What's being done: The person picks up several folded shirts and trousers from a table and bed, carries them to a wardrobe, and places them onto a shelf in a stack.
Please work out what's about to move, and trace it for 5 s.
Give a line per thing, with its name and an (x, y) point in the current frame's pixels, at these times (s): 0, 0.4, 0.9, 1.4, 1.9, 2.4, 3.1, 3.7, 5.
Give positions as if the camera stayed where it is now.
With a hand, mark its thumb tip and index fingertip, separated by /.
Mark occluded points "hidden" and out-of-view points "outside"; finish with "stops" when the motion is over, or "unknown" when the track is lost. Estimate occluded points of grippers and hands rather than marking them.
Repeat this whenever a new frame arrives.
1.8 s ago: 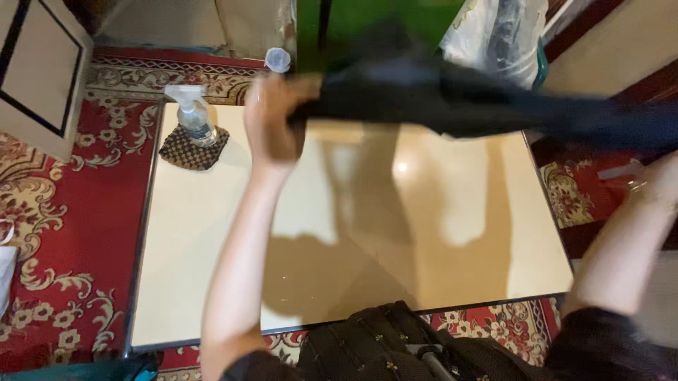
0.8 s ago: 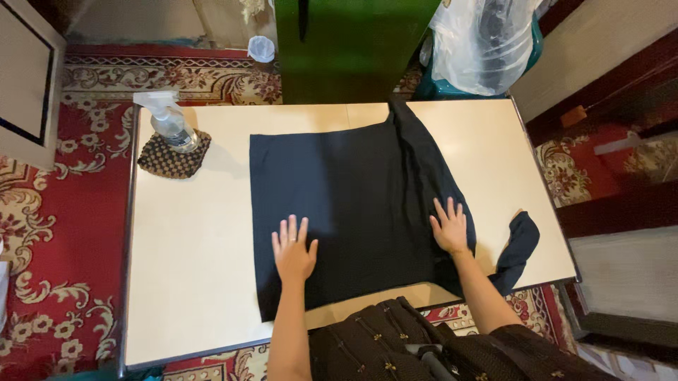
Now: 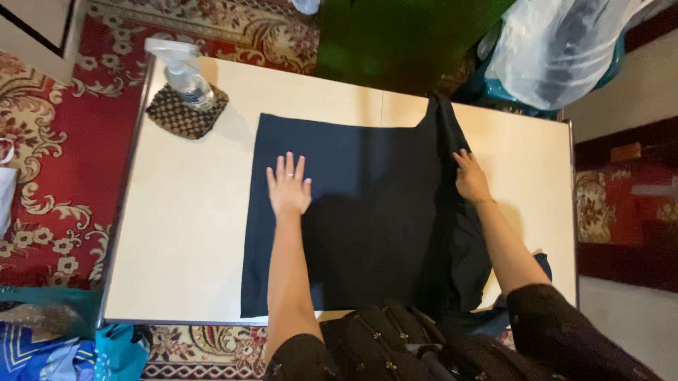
black long-sleeved shirt: (366, 217) (366, 206) (371, 215) (370, 221) (372, 223) (378, 197) (378, 200) (369, 242) (365, 238)
left hand: (309, 179)/(299, 156) (302, 181)/(289, 157) (325, 232)/(315, 208) (265, 264)/(248, 241) (268, 300)/(264, 291) (272, 192)/(275, 201) (254, 226)/(246, 228) (255, 235)/(236, 235) (249, 268)/(236, 269)
right hand: (458, 168)/(458, 149) (464, 173)/(475, 156) (476, 220)/(495, 208) (516, 289)/(566, 304) (656, 343)/(656, 338) (543, 201)/(542, 172) (492, 260)/(500, 257) (487, 261)/(495, 258) (483, 279)/(485, 286)

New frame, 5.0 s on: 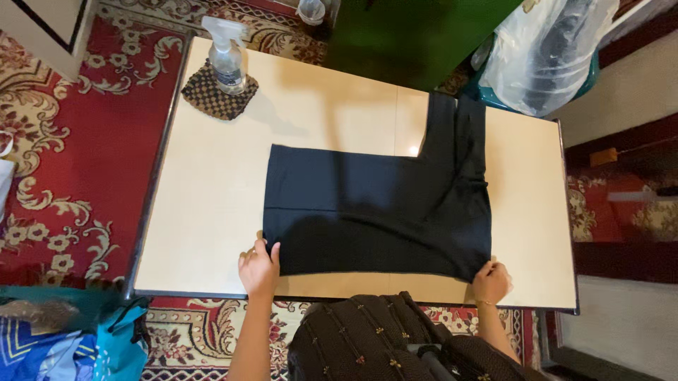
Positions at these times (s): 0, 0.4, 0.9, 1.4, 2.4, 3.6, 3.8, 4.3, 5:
black long-sleeved shirt: (387, 214) (390, 223) (393, 225) (391, 224) (397, 223) (412, 218) (403, 220) stops
left hand: (277, 243)/(263, 244) (259, 243)/(242, 238) (422, 217)/(421, 202) (473, 211)/(472, 202) (486, 207)/(484, 204) (336, 212)/(351, 194) (294, 227)/(307, 211) (294, 253)/(300, 244) (285, 269)/(286, 263)
right hand: (495, 250)/(496, 258) (497, 259)/(501, 268) (471, 256)/(481, 235) (479, 272)/(482, 249) (481, 271)/(484, 248) (477, 270)/(481, 257) (480, 267)/(484, 258) (477, 261)/(477, 254) (482, 277)/(481, 268)

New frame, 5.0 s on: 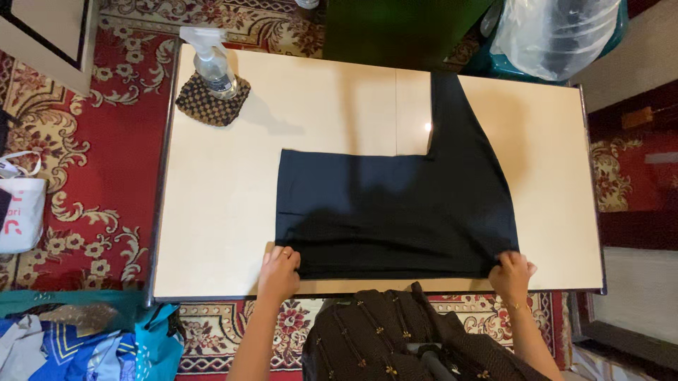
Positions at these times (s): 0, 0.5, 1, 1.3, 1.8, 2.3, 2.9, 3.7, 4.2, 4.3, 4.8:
left hand: (295, 268)/(295, 262) (294, 237)/(289, 229) (298, 229)/(287, 226) (291, 228)/(285, 222) (297, 240)/(283, 231) (282, 241)/(279, 235) (324, 249)/(320, 225) (303, 192)/(276, 181) (300, 176)/(288, 172) (292, 182)/(281, 179) (292, 184)/(270, 169)
right hand: (497, 263)/(495, 254) (435, 213)/(435, 208) (434, 215)/(435, 210) (449, 206)/(450, 201) (456, 251)/(462, 228) (496, 263)/(490, 247) (467, 251)/(487, 231) (494, 179)/(509, 169) (478, 146)/(487, 141) (486, 148)/(494, 146) (502, 221)/(526, 206)

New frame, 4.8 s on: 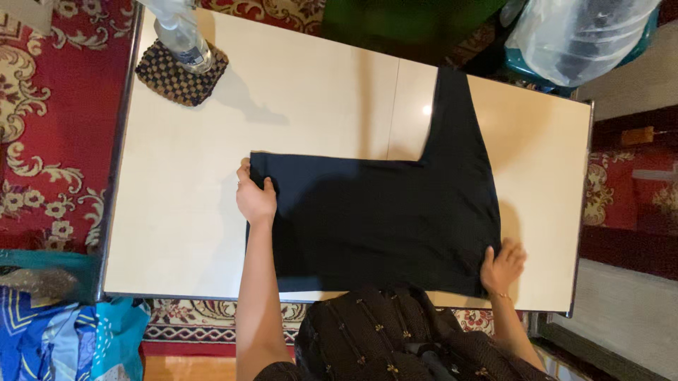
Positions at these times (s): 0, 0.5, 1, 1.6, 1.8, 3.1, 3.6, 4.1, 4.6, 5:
black long-sleeved shirt: (383, 219) (392, 222) (385, 223) (384, 251) (387, 252) (378, 254) (421, 252) (417, 279) (386, 298) (386, 273)
left hand: (268, 180)/(244, 162) (281, 161)/(250, 149) (276, 172)/(270, 166) (247, 258)/(258, 249) (261, 237)/(267, 232) (492, 168)/(478, 171) (470, 211)/(446, 163) outside outside (264, 287)/(257, 284)
right hand: (485, 242)/(512, 229) (494, 193)/(514, 189) (486, 161)/(488, 163) (482, 235)/(489, 233) (483, 236)/(493, 237) (483, 244)/(491, 243) (488, 246)/(493, 243) (494, 267)/(497, 254) (503, 251)/(498, 247) (480, 236)/(483, 232)

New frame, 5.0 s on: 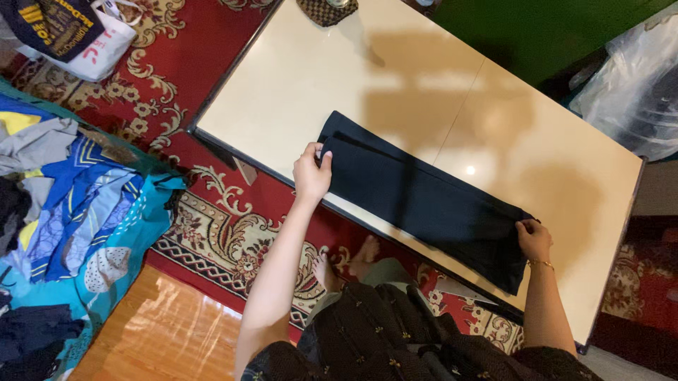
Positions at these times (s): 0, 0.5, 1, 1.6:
black long-sleeved shirt: (424, 203) (421, 196) (419, 188) (418, 189)
left hand: (330, 152)/(325, 149) (327, 135)/(322, 132) (411, 186)/(404, 175) (343, 159)/(321, 141)
right hand: (515, 216)/(518, 215) (514, 215)/(519, 215) (492, 202)/(504, 191) (360, 182)/(364, 172)

